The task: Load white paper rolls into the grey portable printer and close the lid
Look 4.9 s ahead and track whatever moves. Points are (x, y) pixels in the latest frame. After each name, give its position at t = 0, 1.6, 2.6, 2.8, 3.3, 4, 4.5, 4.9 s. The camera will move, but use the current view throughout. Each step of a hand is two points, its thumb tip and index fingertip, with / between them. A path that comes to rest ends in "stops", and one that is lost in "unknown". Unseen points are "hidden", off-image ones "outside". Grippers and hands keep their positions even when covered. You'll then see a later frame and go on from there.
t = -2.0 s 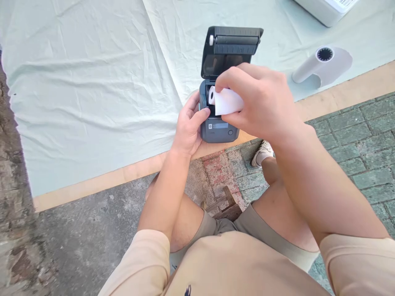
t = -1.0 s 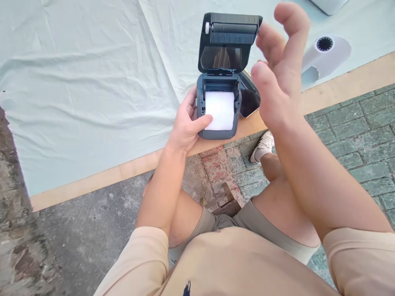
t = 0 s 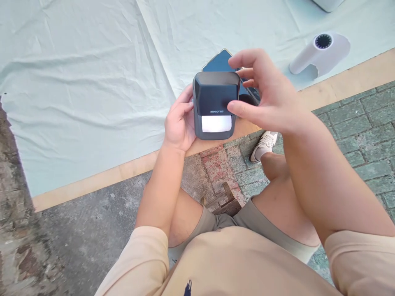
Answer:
white paper roll with small core: (216, 123) (266, 55) (273, 56) stops
white paper roll with large black core: (312, 53) (312, 53) (252, 57) (221, 91) (214, 93) (218, 123) stops
left hand: (196, 100)/(202, 86) (202, 100)/(207, 86) (202, 99)/(206, 86) (203, 101)/(205, 84) (199, 96)/(206, 86) (211, 116)/(209, 87) (196, 102)/(204, 88) (192, 97)/(201, 88)
right hand: (231, 105)/(225, 71) (258, 68)/(267, 42) (247, 78)/(241, 31) (223, 95)/(216, 85) (213, 97)/(214, 106) (222, 91)/(224, 57) (222, 112)/(217, 75) (239, 80)/(246, 84)

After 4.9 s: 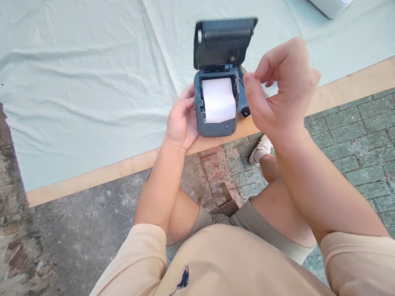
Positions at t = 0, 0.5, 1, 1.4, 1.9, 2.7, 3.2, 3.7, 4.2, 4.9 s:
white paper roll with small core: (278, 59) (278, 59) (278, 59) (278, 59) (332, 1) (219, 98) (217, 101) (221, 89) (221, 95) (221, 95)
white paper roll with large black core: (218, 93) (226, 92) (350, 40) (316, 57) stops
left hand: (196, 96)/(204, 88) (206, 103)/(209, 86) (205, 101)/(209, 87) (206, 102)/(210, 86) (205, 104)/(209, 85) (206, 102)/(209, 86) (213, 113)/(209, 82) stops
right hand: (243, 81)/(249, 85) (233, 101)/(224, 83) (317, 59)/(342, 33) (310, 75)/(348, 12) (267, 55)/(270, 33) (229, 98)/(215, 98) (222, 110)/(218, 116) (228, 103)/(222, 85) (223, 99)/(219, 100) (229, 98)/(220, 96)

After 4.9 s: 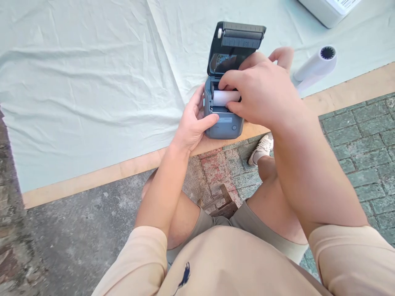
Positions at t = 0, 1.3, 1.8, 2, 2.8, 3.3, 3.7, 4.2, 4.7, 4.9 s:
white paper roll with small core: (226, 98) (239, 80) (234, 89) (232, 92) (231, 92) (226, 101) (223, 105) (228, 109) (228, 123) (225, 122)
left hand: (219, 116)/(215, 84) (218, 119)/(214, 81) (220, 120)/(213, 83) (221, 121)/(214, 81) (219, 120)/(212, 78) (220, 120)/(214, 81) (220, 116)/(217, 81) (220, 132)/(213, 78) (221, 124)/(209, 76) (206, 99)/(216, 84)
right hand: (233, 101)/(224, 98) (228, 106)/(243, 79) (238, 104)/(233, 83) (238, 99)/(231, 87) (241, 97)/(229, 90) (229, 100)/(225, 105) (224, 117)/(223, 124) (272, 62)/(276, 23) (227, 111)/(226, 85) (227, 112)/(225, 86)

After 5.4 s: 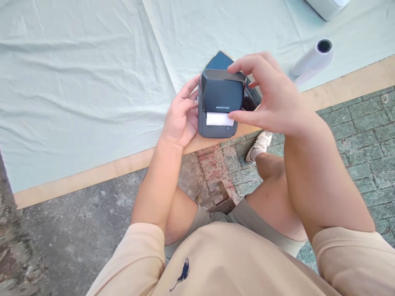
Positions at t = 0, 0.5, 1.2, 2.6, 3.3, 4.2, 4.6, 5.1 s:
white paper roll with small core: (219, 119) (227, 101) hidden (271, 55) stops
white paper roll with large black core: (313, 58) (313, 58) (313, 58) (323, 43) (376, 15) (228, 85) (223, 94) (215, 98)
left hand: (199, 99)/(202, 77) (212, 106)/(210, 77) (208, 100)/(209, 78) (208, 103)/(209, 77) (205, 104)/(207, 77) (208, 104)/(209, 79) (209, 95)/(209, 81) (202, 90)/(209, 82)
right hand: (232, 115)/(226, 81) (226, 104)/(220, 93) unknown

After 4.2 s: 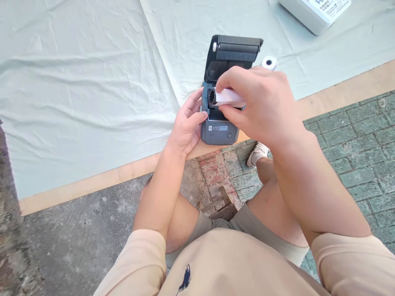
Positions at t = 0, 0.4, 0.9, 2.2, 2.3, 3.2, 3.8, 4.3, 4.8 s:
white paper roll with large black core: (226, 97) (222, 104) (215, 108) (222, 131) (223, 131) (223, 132) (225, 112) (328, 61) (302, 69)
left hand: (209, 113)/(209, 90) (209, 106)/(209, 92) (203, 101)/(209, 93) (218, 132)/(217, 93) (214, 124)/(218, 94) (205, 108)/(209, 92) (213, 118)/(214, 93) (214, 115)/(214, 95) (215, 114)/(214, 94)
right hand: (231, 103)/(219, 98) (224, 107)/(214, 105) (217, 100)/(219, 111) (226, 112)/(223, 93) (225, 113)/(222, 94) (229, 118)/(232, 94) (230, 109)/(222, 104) (329, 62)/(313, 47) (292, 76)/(316, 43)

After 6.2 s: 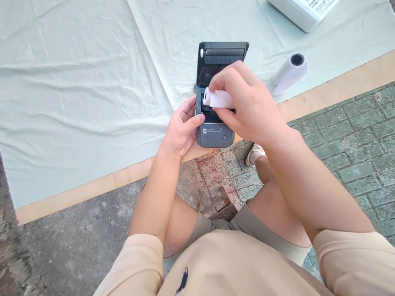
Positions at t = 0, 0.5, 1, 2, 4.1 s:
white paper roll with small core: (219, 99) (211, 115) (218, 118) (218, 130) (218, 130)
white paper roll with large black core: (290, 71) (290, 71) (290, 71) (290, 71) (304, 67)
left hand: (206, 115)/(205, 97) (202, 112)/(207, 97) (213, 134)/(209, 95) (199, 111)/(200, 94) (208, 124)/(205, 98)
right hand: (223, 105)/(209, 96) (208, 119)/(210, 127) (249, 77)/(258, 41) (226, 118)/(230, 95) (289, 69)/(316, 56)

